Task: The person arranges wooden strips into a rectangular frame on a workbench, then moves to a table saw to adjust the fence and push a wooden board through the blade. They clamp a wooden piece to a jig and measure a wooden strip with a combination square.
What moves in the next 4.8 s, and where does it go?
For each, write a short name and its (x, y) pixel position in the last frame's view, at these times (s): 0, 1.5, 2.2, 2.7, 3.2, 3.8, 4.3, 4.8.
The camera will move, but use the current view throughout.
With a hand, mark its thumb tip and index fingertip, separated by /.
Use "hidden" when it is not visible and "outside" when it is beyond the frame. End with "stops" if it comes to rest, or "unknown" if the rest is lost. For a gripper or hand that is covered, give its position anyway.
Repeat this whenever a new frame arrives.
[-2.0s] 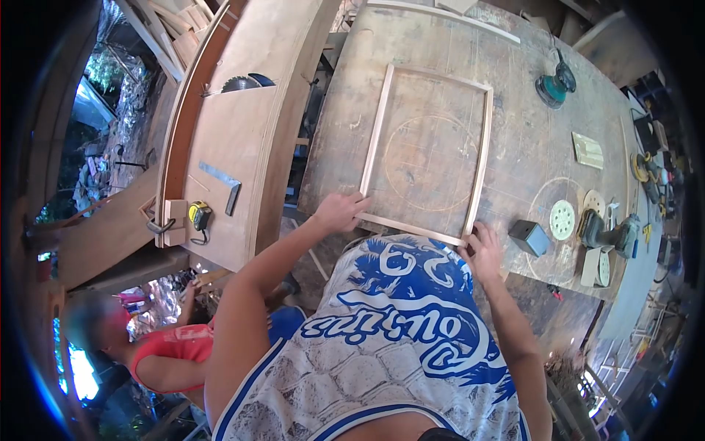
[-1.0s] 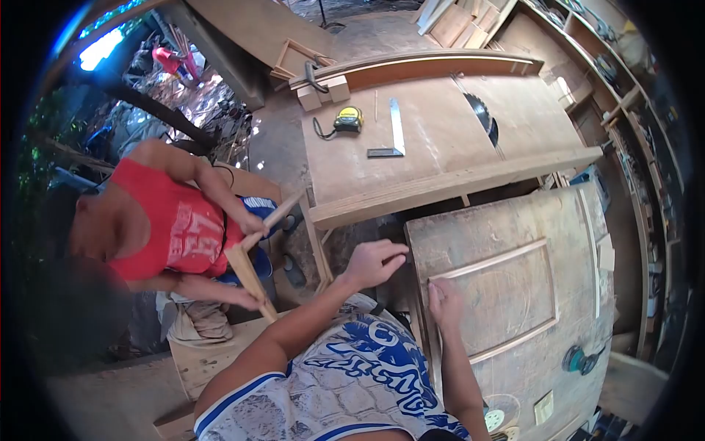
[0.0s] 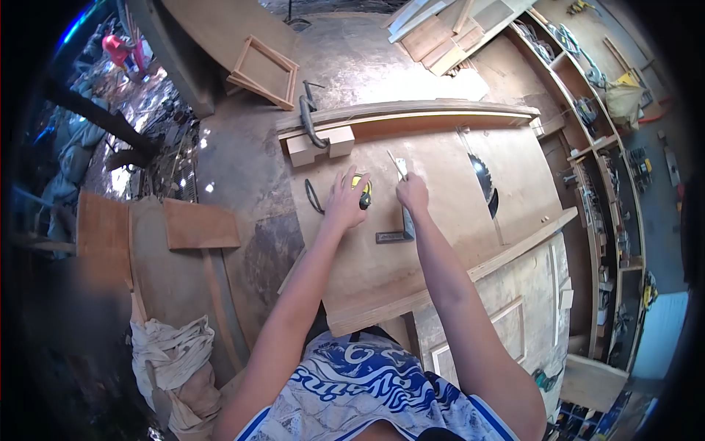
yellow tape measure: (359, 190) (517, 396) (490, 408) stops
black-handled try square: (407, 215) (516, 394) (512, 393) hidden hidden hidden hidden hidden
left hand: (360, 207)/(366, 176) (523, 404)/(520, 389) (491, 410)/(497, 402) (226, 348)/(227, 316) (195, 199)/(203, 187) (192, 129)/(193, 131) (301, 39)/(301, 41) (360, 35)/(358, 37)
right hand: (396, 182)/(400, 182) (518, 408)/(517, 405) (512, 400)/(517, 398) (313, 269)/(315, 248) (366, 131)/(381, 125) (366, 104)/(387, 106) (399, 108)/(402, 115) (470, 129)/(475, 132)

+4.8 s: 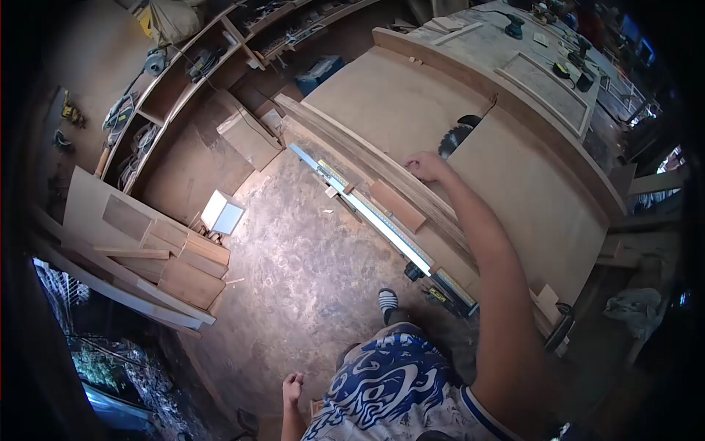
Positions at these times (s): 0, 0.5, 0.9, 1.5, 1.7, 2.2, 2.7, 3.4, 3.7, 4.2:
small wood offcut: hidden (390, 148) (417, 83) hidden hidden hidden hidden hidden hidden hidden
left hand: (301, 375)/(303, 375) (286, 304)/(289, 304) (281, 226)/(284, 229) (276, 215)/(278, 219) (284, 183)/(283, 183) (383, 145)/(387, 139) (406, 170)/(402, 169) (406, 173)/(394, 172) (407, 173)/(393, 172) (363, 170)/(385, 151)
right hand: (413, 171)/(408, 164) (389, 149)/(388, 142) (416, 86)/(419, 85) (299, 63)/(300, 53) (292, 97)/(293, 100) (376, 291)/(376, 288) (417, 281)/(417, 275) (413, 288)/(414, 279) (406, 272)/(420, 273) (419, 262)/(423, 265)

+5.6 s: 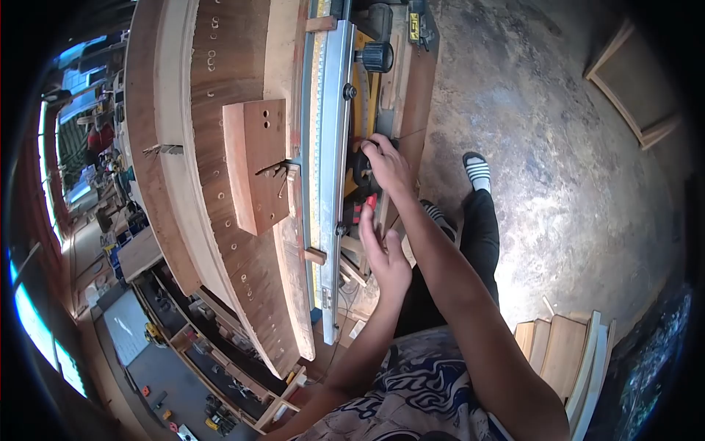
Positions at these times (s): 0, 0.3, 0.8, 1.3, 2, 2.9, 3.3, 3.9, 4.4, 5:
plywood crosscut sled with C-clamp: (198, 154) (198, 154) (198, 154) (198, 154) (198, 154) (204, 140) (246, 146) (475, 211) (598, 282) (606, 301)
left hand: (391, 231)/(365, 208) (369, 173)/(352, 159) (364, 175)/(353, 163) (365, 170)/(356, 160) (400, 209)/(375, 186) (191, 249)/(209, 259) (355, 333)/(306, 327) (622, 398)/(576, 411) (642, 389)/(616, 390) (619, 360)/(606, 352)
right hand: (367, 142)/(372, 138) (366, 143)/(372, 138) (397, 143)/(392, 137) (402, 146)/(396, 142) (416, 164)/(415, 163) (198, 15)/(173, 40) outside unknown

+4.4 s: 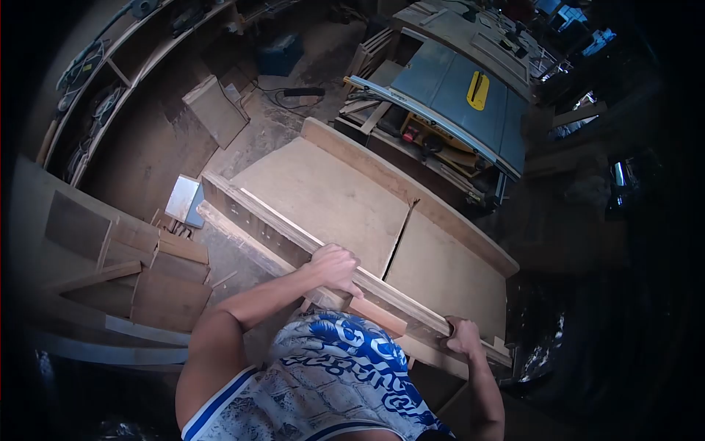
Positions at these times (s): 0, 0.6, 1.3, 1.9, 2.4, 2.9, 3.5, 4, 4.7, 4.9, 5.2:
plywood crosscut sled with C-clamp: (386, 243) (324, 287) (240, 267) (208, 195) (208, 129) (197, 102) (132, 128) (122, 198) (115, 218) (115, 221) (122, 227)
left hand: (358, 298)/(344, 269) (330, 284)/(312, 281) (207, 288)/(206, 285) (174, 207)/(177, 213) (179, 154)/(181, 166) (127, 93)/(126, 88) (69, 132)/(73, 127) (53, 264)/(56, 265) (48, 210)/(45, 215) (49, 207)/(51, 216) (48, 205)/(51, 215)
right hand: (448, 343)/(446, 322) (401, 291)/(409, 282) (246, 243)/(257, 225) (187, 157)/(198, 148) (181, 113)/(193, 98) (149, 131)/(154, 124) (97, 205)/(100, 208) (68, 144)/(78, 137) (56, 146)/(56, 142) (130, 80)/(133, 77) (137, 79)/(138, 82)

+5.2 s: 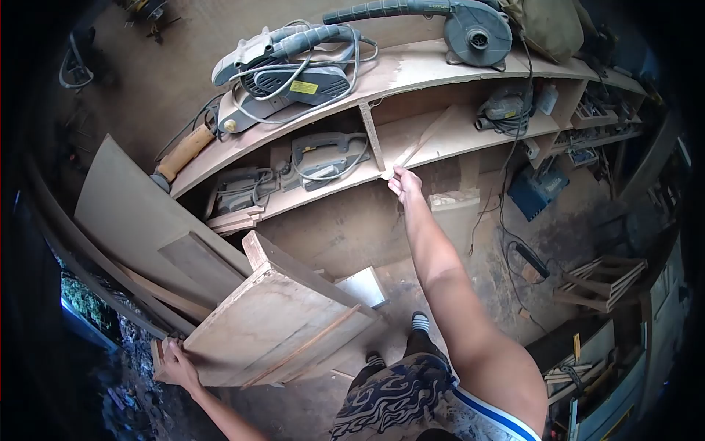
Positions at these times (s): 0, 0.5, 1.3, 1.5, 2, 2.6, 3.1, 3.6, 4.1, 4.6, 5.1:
plywood crosscut sled with C-clamp: (275, 325) (301, 362) stops
long wooden strip: (419, 142) (459, 269) outside outside outside hidden hidden hidden hidden hidden hidden
left hand: (170, 343)/(175, 343) (348, 318)/(357, 311) outside outside outside unknown
right hand: (395, 166)/(394, 168) (460, 332)/(447, 316) outside outside outside outside unknown

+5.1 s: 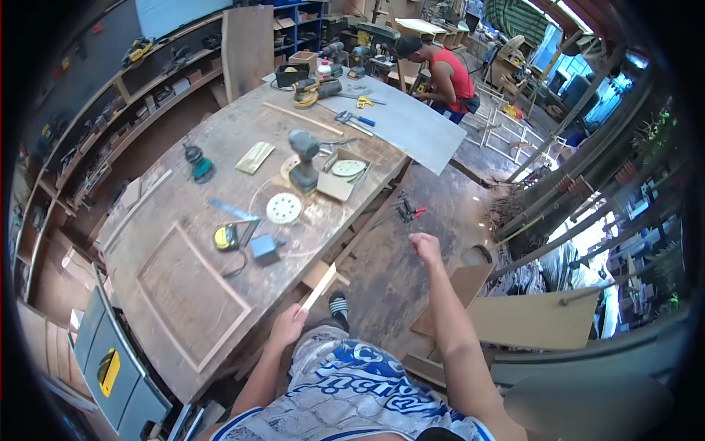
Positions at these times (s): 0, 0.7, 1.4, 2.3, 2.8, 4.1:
long wooden strip: (308, 302) (368, 202) (379, 199) (350, 313) (232, 375) hidden
yellow combination square: (362, 100) (362, 100) (369, 101) (378, 127) (256, 266) hidden
left hand: (305, 310)/(303, 316) (373, 205)/(377, 214) (386, 199)/(393, 211) (360, 305)/(366, 318) (237, 358)/(236, 343) unknown
right hand: (410, 235)/(410, 242) (372, 107)/(376, 109) (367, 102)/(373, 108) (384, 125)/(373, 132) (258, 255)/(265, 270) unknown

